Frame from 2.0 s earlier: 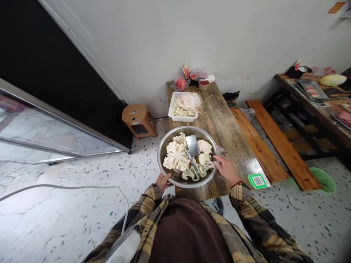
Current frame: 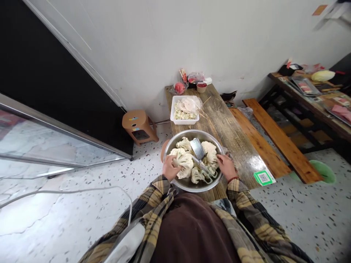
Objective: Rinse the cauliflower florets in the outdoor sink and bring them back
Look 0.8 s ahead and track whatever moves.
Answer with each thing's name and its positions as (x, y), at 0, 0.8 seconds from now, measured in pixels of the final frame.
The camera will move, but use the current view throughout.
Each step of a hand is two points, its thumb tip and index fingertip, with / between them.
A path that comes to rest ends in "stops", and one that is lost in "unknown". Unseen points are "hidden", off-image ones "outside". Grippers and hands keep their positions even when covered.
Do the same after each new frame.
large cauliflower piece: (183, 162) (195, 160)
left hand: (181, 165)/(177, 158) (197, 169)/(190, 162)
right hand: (218, 160)/(216, 156) (203, 172)/(206, 163)

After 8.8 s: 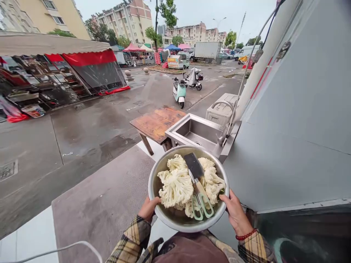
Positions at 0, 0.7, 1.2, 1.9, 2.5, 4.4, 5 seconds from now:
steel basin: (189, 188) (185, 128) (194, 126) (194, 127) (194, 127) (193, 125) (193, 124)
green-handled scissors: (199, 199) (199, 199) (199, 199) (199, 199) (199, 199) (209, 128) (210, 132)
faucet lever handle: (222, 142) (222, 142) (222, 142) (219, 132) stops
left hand: (162, 202)/(159, 201) (171, 129)/(171, 129) (182, 126)/(182, 125) stops
right hand: (219, 197)/(219, 187) (199, 134)/(202, 134) (204, 132)/(208, 132) (210, 130)/(216, 128) (210, 126)/(212, 129) (202, 121)/(203, 122) (203, 121)/(204, 124)

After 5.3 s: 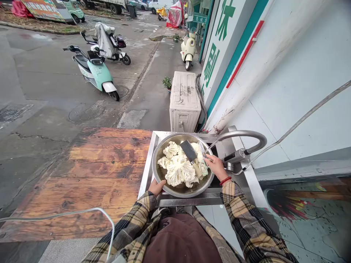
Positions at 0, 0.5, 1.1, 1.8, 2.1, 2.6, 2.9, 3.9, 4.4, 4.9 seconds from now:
green-handled scissors: (205, 152) (198, 161) (212, 180) (212, 172) (213, 173) (214, 175) (216, 176) (206, 150) (204, 160) (128, 172)
left hand: (166, 180)/(164, 176) (170, 178)/(182, 168) (174, 173)/(178, 164) (163, 175)/(162, 166) (163, 174)/(163, 166) (163, 174)/(164, 165) (164, 175)/(166, 166) (163, 178)/(166, 168) (164, 180)/(166, 170) (164, 187)/(167, 179)
right hand: (205, 159)/(203, 155) (198, 163)/(198, 157) (216, 178)/(215, 175) (215, 172)/(214, 170) (216, 173)/(215, 172) (218, 175)/(217, 174) (220, 175)/(220, 174) (212, 157)/(207, 153) (200, 161)/(200, 158) (140, 163)/(141, 158)

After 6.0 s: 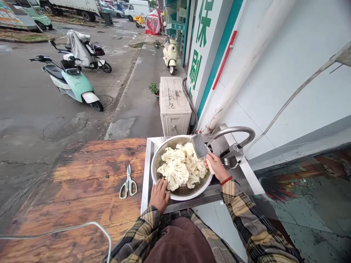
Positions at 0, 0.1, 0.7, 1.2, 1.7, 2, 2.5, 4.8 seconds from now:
small cleaver with pale handle: (201, 149) (199, 153) (171, 160) (129, 188) stops
large cauliflower piece: (175, 172) (175, 172) (175, 172) (175, 172) (175, 172) (176, 173) (175, 170) (163, 171)
medium cauliflower piece: (191, 151) (191, 151) (191, 151) (191, 151) (194, 153) (195, 154) (198, 154) (198, 154)
left hand: (167, 191)/(167, 181) (166, 192)/(167, 181) (167, 193)/(167, 182) (168, 190)/(168, 181) (168, 191)/(167, 179) (170, 187)/(168, 174) (187, 187)/(184, 166) (159, 174)/(156, 173)
right hand: (207, 155)/(204, 154) (207, 161)/(205, 155) (176, 168)/(171, 161) (156, 184)/(149, 180) (203, 159)/(204, 158) (200, 155)/(198, 154) (208, 163)/(212, 152) (203, 156)/(201, 155)

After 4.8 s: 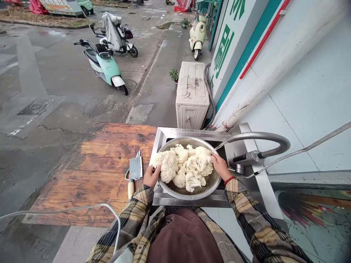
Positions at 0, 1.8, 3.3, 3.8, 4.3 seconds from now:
medium cauliflower piece: (202, 159) (202, 159) (194, 149) (185, 144) (174, 148)
right hand: (212, 157)/(210, 154) (220, 168)/(221, 160) (193, 152)/(195, 148) (183, 147)/(183, 140) (178, 153)/(177, 147)

